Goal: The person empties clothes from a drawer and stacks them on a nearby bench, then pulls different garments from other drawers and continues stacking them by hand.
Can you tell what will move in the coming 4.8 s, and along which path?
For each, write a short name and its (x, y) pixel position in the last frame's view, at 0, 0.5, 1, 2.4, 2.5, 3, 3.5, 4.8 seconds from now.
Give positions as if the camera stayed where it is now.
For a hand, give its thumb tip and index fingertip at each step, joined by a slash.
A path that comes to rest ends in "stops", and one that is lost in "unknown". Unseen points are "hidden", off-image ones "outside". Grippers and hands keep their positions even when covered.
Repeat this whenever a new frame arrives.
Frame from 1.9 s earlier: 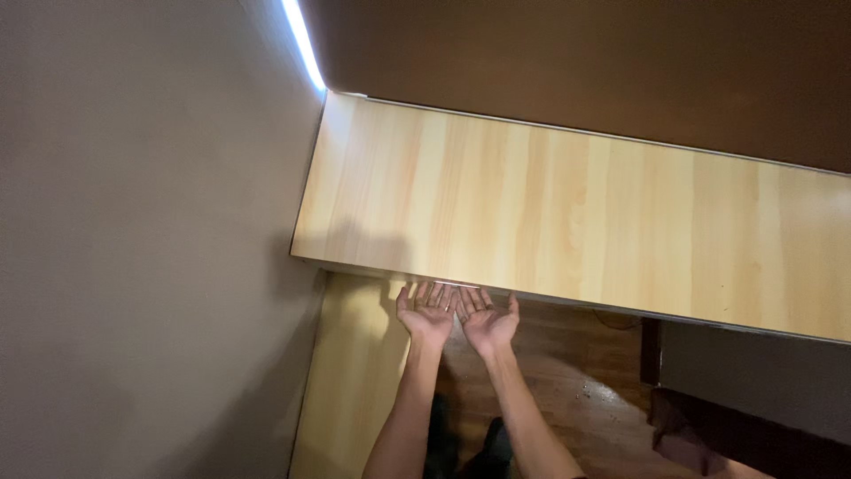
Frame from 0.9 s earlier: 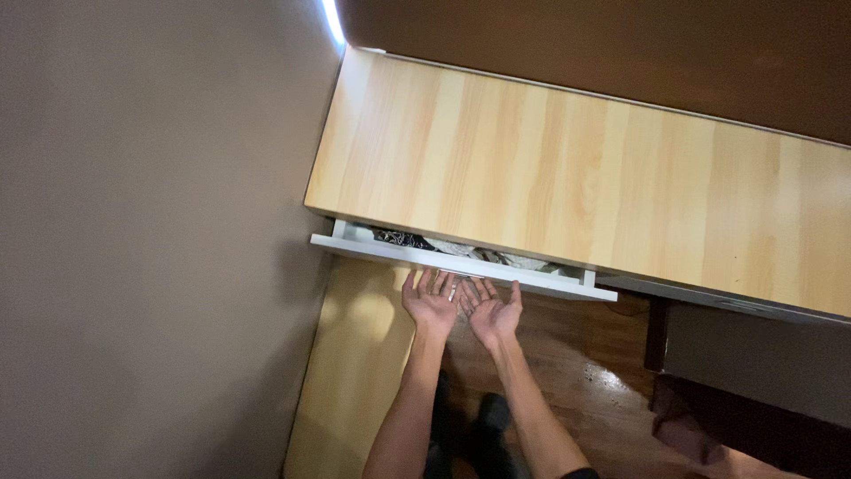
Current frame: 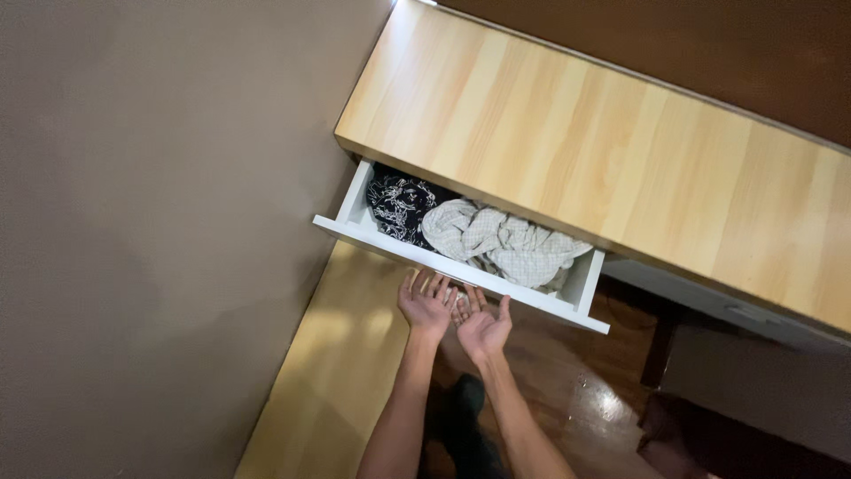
white drawer: (465, 250) (459, 274) (452, 286) (466, 271) stops
left hand: (406, 277)/(425, 269) (393, 310)/(414, 302) (384, 318)/(405, 313) (442, 344)/(429, 302) (443, 345)/(431, 303) (436, 315)/(418, 276) (398, 268)/(370, 234) (394, 277)/(363, 215)
right hand: (509, 293)/(475, 284) (497, 333)/(463, 320) (488, 347)/(455, 330) (490, 384)/(539, 343) (494, 382)/(541, 340) (476, 328)/(510, 281) (413, 263)/(419, 211) (427, 285)/(408, 254)

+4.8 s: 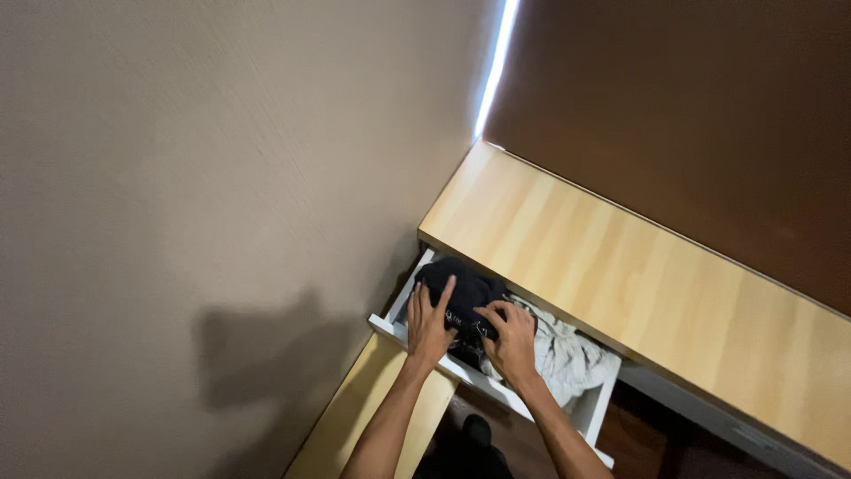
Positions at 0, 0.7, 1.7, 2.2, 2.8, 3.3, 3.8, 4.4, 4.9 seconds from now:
black garment with white print: (461, 299) (433, 351) (398, 377) (402, 382) (404, 393) (376, 423) (339, 426) (315, 431) (322, 434)
left hand: (454, 332)/(450, 280) (415, 384)/(422, 363) (354, 427)/(359, 412) (363, 443)/(363, 437) (359, 469)/(363, 461) outside outside outside outside
right hand: (485, 336)/(479, 310) (467, 409)/(467, 368) (435, 440)/(428, 391) (463, 437)/(439, 395) (463, 460)/(440, 420) outside/(381, 453) outside/(324, 459) outside/(295, 474) (339, 474)/(324, 443)

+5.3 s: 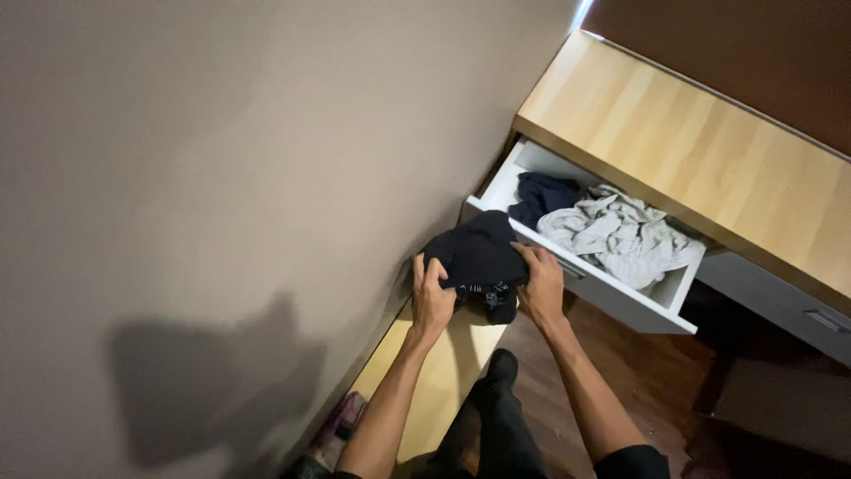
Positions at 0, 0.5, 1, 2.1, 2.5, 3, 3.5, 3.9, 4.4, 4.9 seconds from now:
black garment with white print: (476, 261) (466, 274) (462, 281) (438, 295) stops
white checked shirt: (621, 237) (621, 237) (621, 237) (621, 237) (625, 252) (633, 250) (632, 252) (627, 255) (622, 254) (648, 238)
left hand: (446, 278)/(441, 275) (463, 277)/(452, 262) (462, 303)/(461, 265) (604, 270)/(614, 237) (594, 270)/(609, 235) (620, 242)/(630, 230) (609, 249)/(608, 244) (594, 270)/(603, 246) (586, 263)/(596, 252) (603, 250)/(622, 226)
right hand: (518, 270)/(515, 242) (507, 275)/(501, 242) (488, 285)/(498, 250) (621, 289)/(662, 261) (616, 283)/(656, 253) (624, 285)/(646, 261) (628, 282)/(652, 259) (621, 289)/(656, 252) (628, 284)/(641, 264) (658, 277)/(667, 261)

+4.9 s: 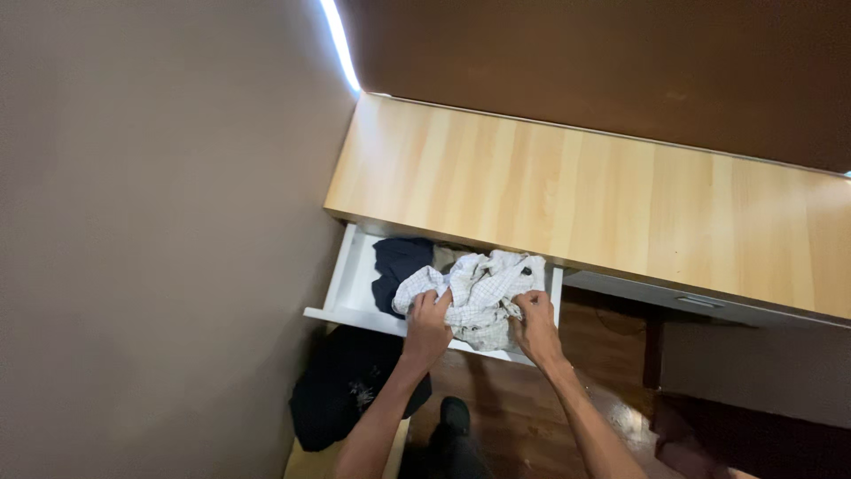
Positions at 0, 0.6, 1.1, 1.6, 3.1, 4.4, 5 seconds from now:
white checked shirt: (475, 295) (391, 354) (339, 405) (333, 409) stops
beige garment: (449, 257) (449, 257) (449, 257) (449, 257) (449, 257) (449, 257) (475, 308)
left hand: (442, 322)/(449, 288) (350, 420)/(342, 383) outside/(277, 445) outside/(274, 447) outside/(304, 450) (431, 394)/(421, 359) (450, 332)/(471, 297)
right hand: (513, 321)/(514, 301) (436, 384)/(432, 364) (366, 437)/(361, 416) (351, 439)/(343, 418) (334, 429)/(322, 399) (454, 382)/(465, 344) (493, 341)/(493, 292)

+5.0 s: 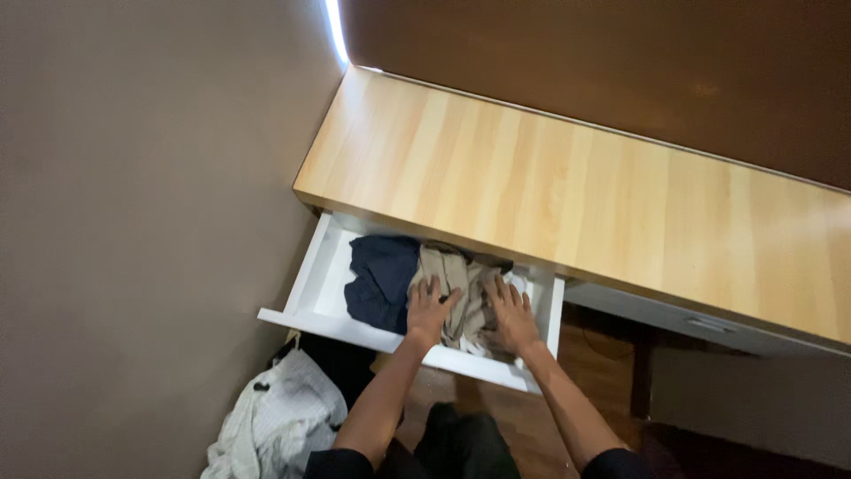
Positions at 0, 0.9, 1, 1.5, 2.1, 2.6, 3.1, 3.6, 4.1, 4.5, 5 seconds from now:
beige garment: (464, 298) (471, 293) (472, 296) (385, 347) (266, 427) (268, 425) (276, 433) (282, 424) (281, 437) stops
left hand: (433, 326)/(459, 287) (445, 311)/(462, 286) (443, 314)/(461, 288) (382, 390)/(370, 351) outside/(232, 449) outside/(223, 477) outside/(277, 454) outside/(279, 450) (348, 452)/(323, 409) (406, 398)/(392, 354) (398, 310)/(387, 277)
right hand: (483, 338)/(486, 281) (504, 323)/(498, 290) (509, 326)/(500, 288) (419, 426)/(418, 333) (332, 432)/(276, 410) (293, 406)/(244, 399) (317, 429)/(267, 405) (319, 427)/(272, 399) (364, 407)/(348, 356) (445, 377)/(453, 324) (431, 307)/(442, 258)

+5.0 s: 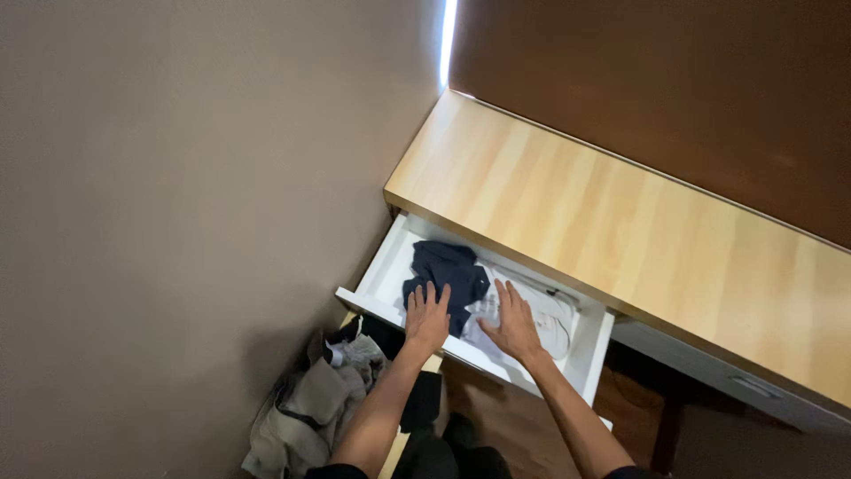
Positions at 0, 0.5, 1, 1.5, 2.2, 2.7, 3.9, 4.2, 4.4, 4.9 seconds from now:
navy blue garment: (447, 279) (442, 284) (441, 290) (453, 281) (484, 330) (420, 373) (303, 396) (310, 385) (308, 382) (322, 367)
left hand: (448, 317)/(445, 285) (422, 318)/(441, 268) (431, 297)/(441, 278) (438, 292)/(446, 272) (437, 336)/(452, 305) (367, 400)/(386, 355) (293, 451)/(289, 419) (327, 438)/(308, 405) (333, 425)/(308, 397) (335, 437)/(304, 395)
right hand: (480, 322)/(500, 280) (446, 319)/(462, 267) (458, 317)/(453, 278) (472, 309)/(467, 276) (509, 350)/(507, 319) (466, 391)/(451, 359) (354, 398)/(321, 381) (365, 398)/(328, 359) (327, 436)/(314, 384) (330, 397)/(327, 364)

